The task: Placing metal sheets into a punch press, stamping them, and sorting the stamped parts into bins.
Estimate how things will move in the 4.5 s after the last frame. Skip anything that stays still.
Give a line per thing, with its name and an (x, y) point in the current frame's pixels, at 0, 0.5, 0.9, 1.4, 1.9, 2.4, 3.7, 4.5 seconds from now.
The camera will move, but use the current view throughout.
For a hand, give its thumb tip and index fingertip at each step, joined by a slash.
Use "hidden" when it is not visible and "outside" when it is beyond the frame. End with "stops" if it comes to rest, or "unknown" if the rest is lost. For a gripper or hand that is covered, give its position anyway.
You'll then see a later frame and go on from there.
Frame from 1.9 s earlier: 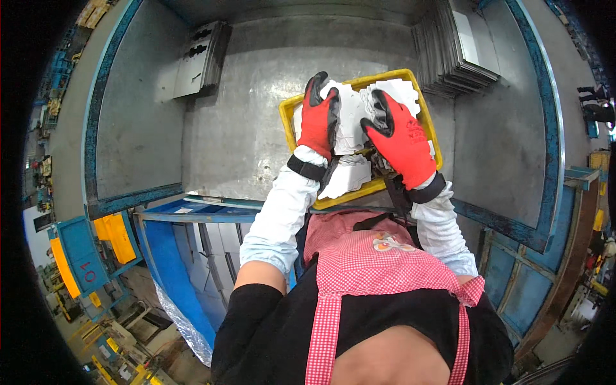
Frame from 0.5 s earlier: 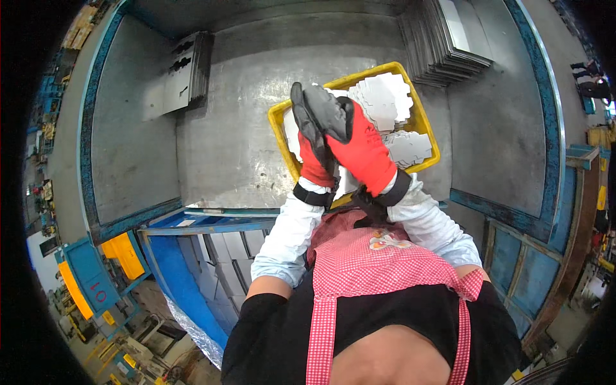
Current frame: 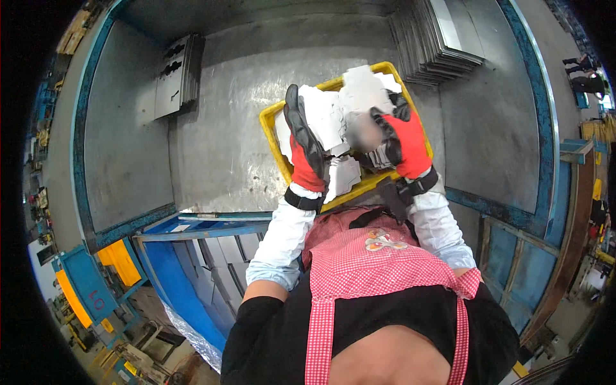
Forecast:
small stack of stamped metal plates: hidden hidden hidden hidden (316, 112) (321, 125) (429, 136) (427, 149)
left hand: (322, 118)/(296, 90) (332, 125)/(301, 94) (341, 126)/(305, 92) (333, 122)/(303, 92) (321, 117)/(299, 92) (314, 119)/(295, 95) (296, 135)/(279, 109) (302, 167)/(292, 146)
right hand: (374, 111)/(379, 90) (371, 108)/(383, 90) (376, 110)/(392, 86) (399, 112)/(399, 89) (323, 125)/(333, 91) (320, 128)/(327, 91) (443, 151)/(440, 122) (448, 161)/(438, 132)

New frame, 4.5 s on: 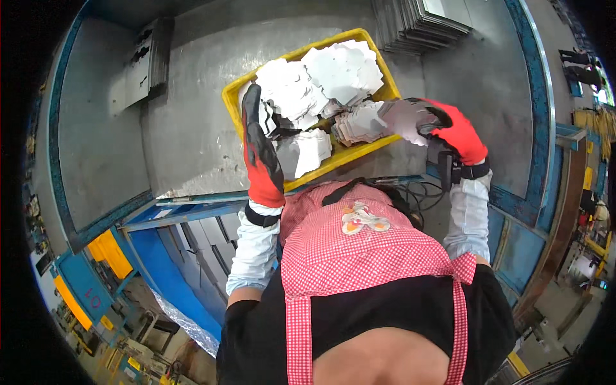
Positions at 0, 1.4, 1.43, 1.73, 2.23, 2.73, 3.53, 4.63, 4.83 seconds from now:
small stack of stamped metal plates: (405, 120) (384, 121) (383, 121) (379, 117) (375, 122) stops
left hand: (266, 143)/(254, 121) (362, 144)/(359, 115) (362, 143)/(358, 115) (364, 139)/(355, 115) (358, 137)/(355, 117) (278, 88)/(257, 69) (274, 96)/(257, 68) (291, 213)/(270, 210) (325, 245)/(315, 246)
right hand: (429, 134)/(418, 103) (387, 123)/(372, 97) (387, 123)/(371, 96) (385, 114)/(368, 90) (405, 112)/(399, 81) (313, 89)/(310, 51) (305, 82)/(298, 51) (415, 151)/(413, 122) (414, 168)/(405, 144)

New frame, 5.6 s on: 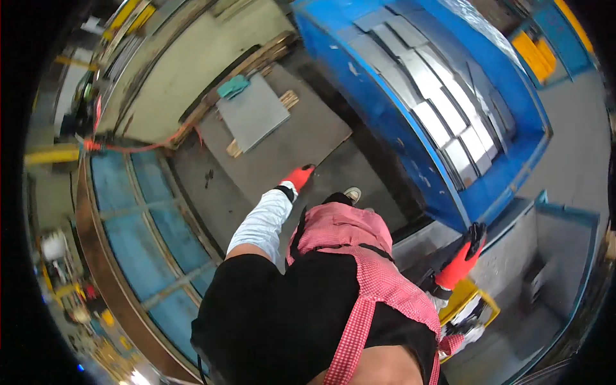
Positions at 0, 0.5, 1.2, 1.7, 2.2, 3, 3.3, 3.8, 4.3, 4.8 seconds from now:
left hand: (312, 169)/(309, 170) (278, 245)/(276, 240) (294, 256)/(293, 256) (260, 212)/(263, 212) (214, 166)/(218, 175) (132, 126)/(132, 128) (163, 129)/(168, 135) (174, 93)/(177, 97) (153, 83)/(155, 86) (157, 83)/(162, 89)
right hand: (468, 240)/(482, 227) (444, 174)/(448, 157) (301, 139)/(298, 119) (266, 111)/(270, 97) (289, 47)/(291, 43) (279, 9)/(280, 8) (290, 11)/(293, 10) outside outside outside

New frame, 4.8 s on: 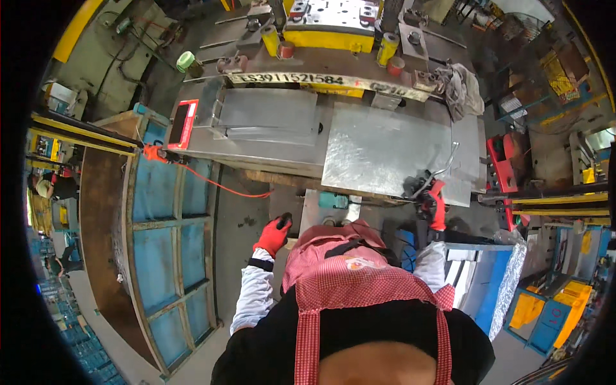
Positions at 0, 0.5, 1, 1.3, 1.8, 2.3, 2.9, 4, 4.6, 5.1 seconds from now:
red-handled metal pickup tool: (443, 173) (386, 159) (325, 108) (316, 107) (319, 169) (364, 124) (348, 84) (419, 169) stops
rectangular metal sheet: (269, 111) (269, 111) (269, 111) (269, 111) (251, 152) (328, 48) (320, 30) hidden (321, 34) (323, 32)
left hand: (289, 221)/(288, 220) (302, 218)/(297, 212) (285, 194)/(282, 186) (275, 167)/(283, 158) (263, 185)/(259, 165) (307, 55)/(316, 52) (302, 62)/(318, 59) (303, 45)/(319, 42) (303, 53)/(313, 50) (301, 53)/(312, 50)
right hand: (424, 196)/(426, 184) (388, 190)/(386, 174) (340, 137)/(340, 113) (331, 136)/(331, 119) (350, 201)/(344, 170) (369, 170)/(370, 142) (363, 124)/(365, 103) (411, 177)/(411, 177) (406, 177)/(408, 175) (404, 177)/(410, 171)

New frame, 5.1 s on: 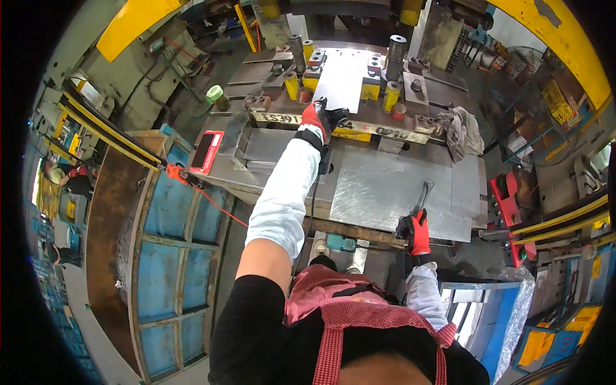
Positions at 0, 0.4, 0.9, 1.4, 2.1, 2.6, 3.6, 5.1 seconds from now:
red-handled metal pickup tool: (422, 204) (421, 204) (421, 205) (420, 204) (418, 202) (419, 205) (403, 121) (418, 207)
left hand: (321, 99)/(330, 97) (322, 98)/(331, 97) (321, 98)/(331, 96) (323, 98)/(333, 98) (344, 116)/(331, 111) (325, 99)/(335, 100) (321, 103)/(334, 106) (307, 153)/(314, 152)
right hand: (409, 217)/(414, 211) (409, 216)/(413, 215) (409, 217)/(412, 215) (410, 214)/(412, 219) (409, 215)/(411, 211) (410, 218)/(417, 210) (395, 147)/(399, 134) (415, 222)/(414, 219)

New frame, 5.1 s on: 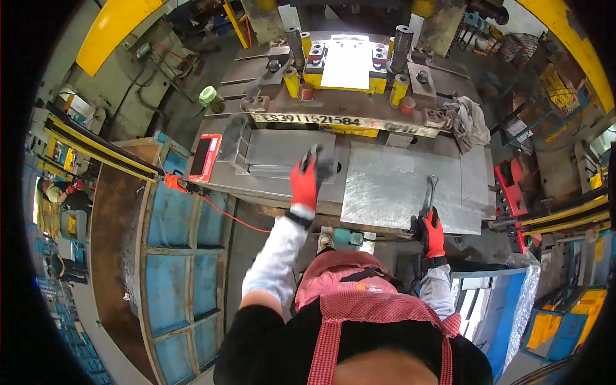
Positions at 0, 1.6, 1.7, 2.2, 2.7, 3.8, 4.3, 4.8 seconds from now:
red-handled metal pickup tool: (430, 202) (430, 201) (431, 202) (395, 115) (403, 101) (364, 186) (374, 82) (420, 132)
rectangular metal sheet: (346, 63) (346, 63) (346, 63) (346, 63) (346, 63) (337, 161) (353, 75) (348, 77)
left hand: (316, 154)/(323, 152) (310, 203)/(306, 184) (310, 202)/(307, 182) (326, 176)/(322, 169) (339, 89)/(354, 89) (316, 125)/(327, 119) (330, 103)/(353, 110) (328, 98)/(340, 97)
right hand: (427, 218)/(426, 215) (423, 216)/(431, 205) (423, 217)/(431, 206) (396, 146)/(400, 126) (403, 135)/(399, 116) (384, 224)/(384, 191) (382, 96)/(376, 93) (411, 154)/(416, 140)

